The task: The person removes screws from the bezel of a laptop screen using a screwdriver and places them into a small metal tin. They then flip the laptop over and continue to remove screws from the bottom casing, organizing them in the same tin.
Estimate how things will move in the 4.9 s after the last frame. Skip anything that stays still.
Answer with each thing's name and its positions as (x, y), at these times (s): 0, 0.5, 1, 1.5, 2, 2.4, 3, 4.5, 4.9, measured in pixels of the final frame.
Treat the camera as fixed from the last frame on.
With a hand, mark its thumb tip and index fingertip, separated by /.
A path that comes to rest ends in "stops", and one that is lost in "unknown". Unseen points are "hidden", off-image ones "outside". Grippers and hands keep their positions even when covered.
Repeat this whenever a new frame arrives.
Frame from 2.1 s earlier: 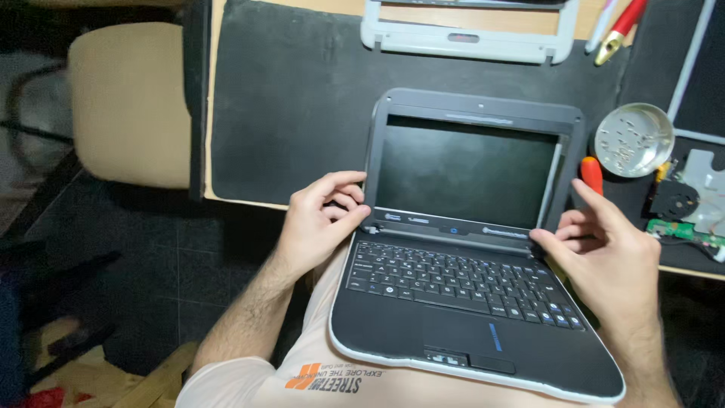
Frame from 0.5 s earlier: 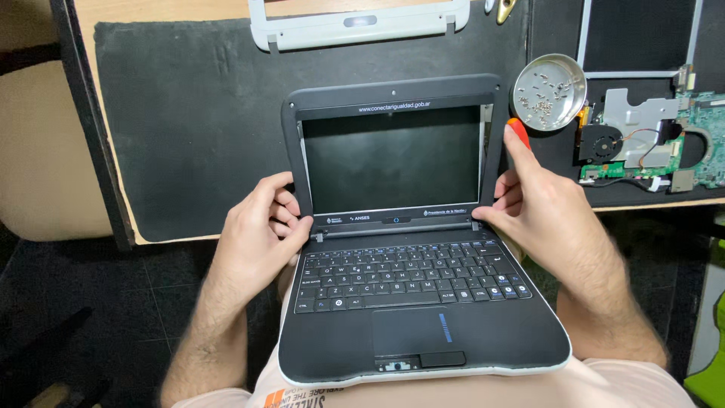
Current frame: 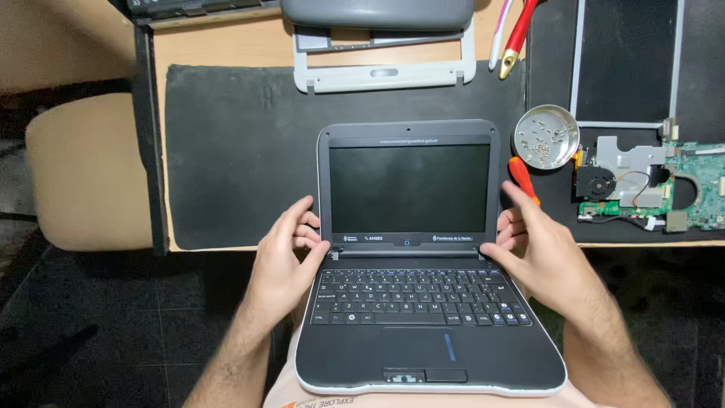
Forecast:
black netbook laptop: (412, 258) (408, 247) (398, 228) (396, 226) (396, 223) (396, 223) (397, 223) (403, 224) (405, 226)
left hand: (324, 244)/(313, 202) (313, 243)/(306, 191) (304, 226)/(302, 170) (329, 226)/(308, 185) (331, 226)/(308, 195) (345, 224)/(300, 176) (359, 220)/(280, 143) (297, 183)/(307, 168) (296, 174)/(309, 168)
right hand: (487, 252)/(504, 184) (496, 234)/(504, 170) (483, 212)/(474, 169) (480, 208)/(491, 197) (483, 198)/(481, 178) (449, 217)/(487, 130) (426, 219)/(503, 96) (498, 169)/(493, 154) (497, 159)/(485, 144)

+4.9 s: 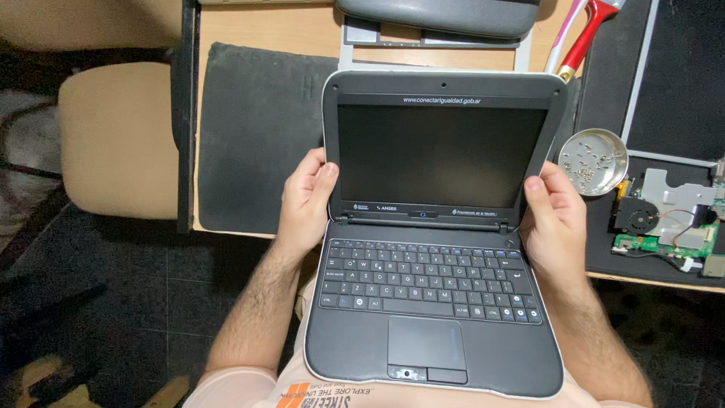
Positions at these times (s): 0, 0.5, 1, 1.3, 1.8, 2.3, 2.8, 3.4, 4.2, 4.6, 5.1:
black netbook laptop: (429, 231) (428, 262) (427, 268) (429, 269) (427, 267) (430, 272) (443, 273) (459, 315) (456, 314) (447, 312) (444, 318)
left hand: (327, 164)/(340, 160) (333, 178)/(351, 166) (337, 178)/(351, 173) (347, 176)/(358, 153) (342, 156)/(353, 146) (338, 142)/(357, 142) (323, 159)/(344, 141) (331, 253)/(361, 227) (363, 252)/(370, 228) (349, 243)/(376, 227) (402, 236)/(392, 227)
right hand: (535, 176)/(524, 159) (529, 197)/(521, 168) (530, 190)/(523, 177) (532, 176)/(527, 148) (533, 163)/(523, 147) (550, 158)/(536, 138) (614, 172)/(587, 151) (625, 285)/(583, 246) (595, 270)/(582, 248) (593, 245)/(596, 234) (548, 224)/(581, 226)

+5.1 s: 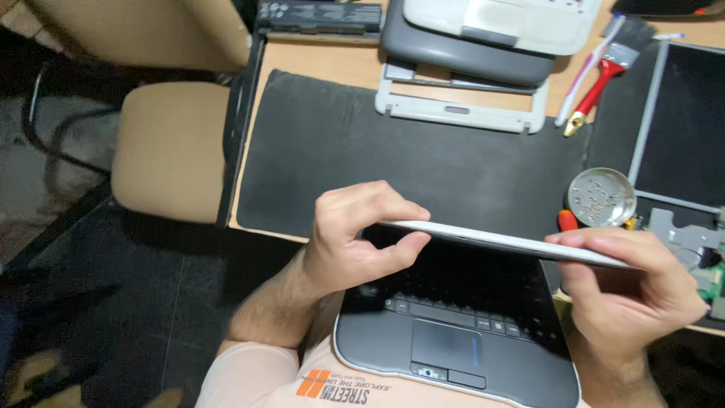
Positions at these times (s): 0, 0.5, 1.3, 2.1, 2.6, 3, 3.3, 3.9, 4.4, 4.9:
black netbook laptop: (459, 311) (471, 311) (463, 301) (459, 278) (456, 258) (448, 272) (443, 283) (447, 277) stops
left hand: (428, 229)/(421, 220) (460, 225)/(457, 221) (410, 226)/(405, 213) (370, 217)/(377, 206) (371, 203)/(360, 157) (365, 214)/(358, 177) (362, 221)/(362, 184) (400, 213)/(392, 161) (366, 269)/(383, 176) (353, 276)/(382, 176)
right hand: (558, 238)/(587, 241) (543, 242)/(547, 229) (557, 248)/(575, 240) (548, 254)/(562, 234) (527, 270)/(576, 219) (589, 286)/(571, 228) (547, 274)/(547, 234) (505, 273)/(533, 220) (517, 302)/(521, 221) (542, 326)/(523, 230)

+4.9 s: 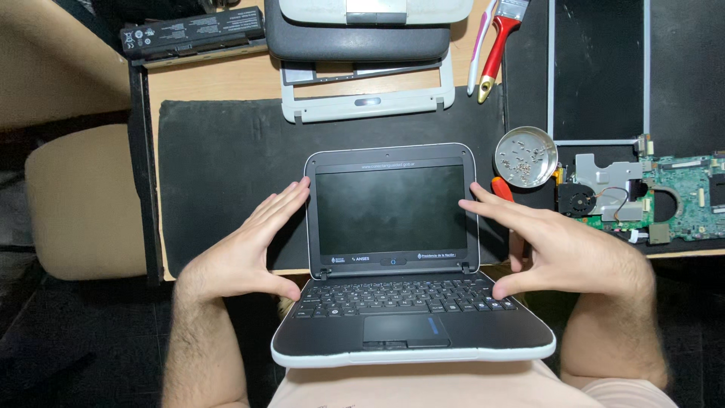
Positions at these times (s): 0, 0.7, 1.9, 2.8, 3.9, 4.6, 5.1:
round metal tin of screws: (526, 156) (526, 156) (405, 203) (406, 206) (387, 224) stops
orange-handled screwdriver: (503, 192) (506, 202) (411, 249) (420, 164) (447, 132) (446, 135) (515, 119)
tiny screw: hidden hidden hidden hidden (416, 178) (415, 177) (468, 156)
left hand: (302, 303)/(307, 191) (404, 228)/(405, 168) (394, 171)/(393, 169) (399, 183)/(394, 177) (418, 181)/(415, 175) (419, 183)/(410, 179) (451, 196)/(446, 163)
right hand: (497, 299)/(461, 208) (497, 219)/(510, 204) (424, 250)/(412, 230) (409, 180)/(416, 164) (429, 139)/(438, 119) (425, 141)/(439, 125) (493, 113)/(531, 79)

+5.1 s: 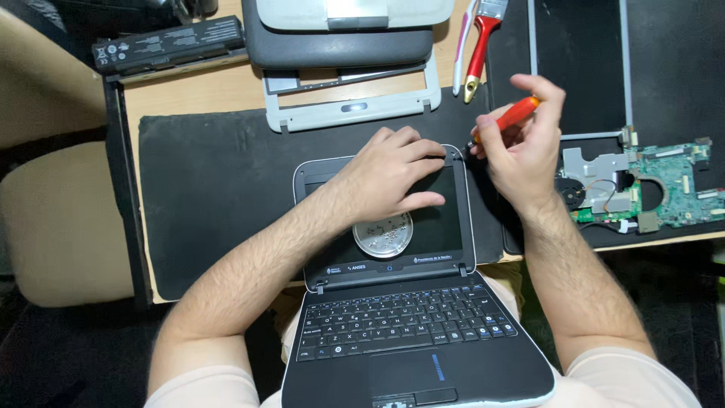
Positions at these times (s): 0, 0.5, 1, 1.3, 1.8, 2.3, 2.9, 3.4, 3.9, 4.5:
orange-handled screwdriver: (506, 121) (495, 124) (487, 131) (469, 135) (473, 135) (476, 131) (471, 142) (462, 143) stops
right hand: (482, 116)/(518, 81) (477, 119)/(504, 87) (464, 127)/(484, 103) (452, 140)/(474, 103) (456, 136)/(476, 115) (466, 131)/(485, 106) (475, 147)/(473, 146) (464, 152)/(461, 142) (463, 146)/(484, 142) (473, 144)/(471, 141)

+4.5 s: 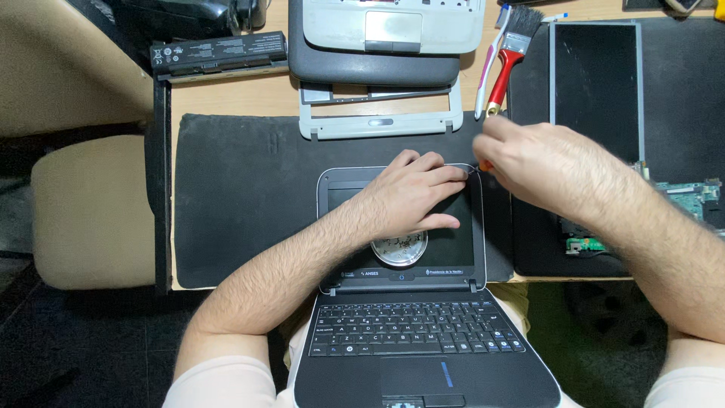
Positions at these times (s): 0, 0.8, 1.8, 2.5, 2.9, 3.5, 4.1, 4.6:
right hand: (495, 165)/(493, 162) (485, 169)/(496, 168) (491, 165)/(495, 155) (493, 167)/(486, 158) (494, 167)/(488, 159) (485, 168)/(484, 149) (491, 165)/(490, 158) (491, 164)/(486, 155)

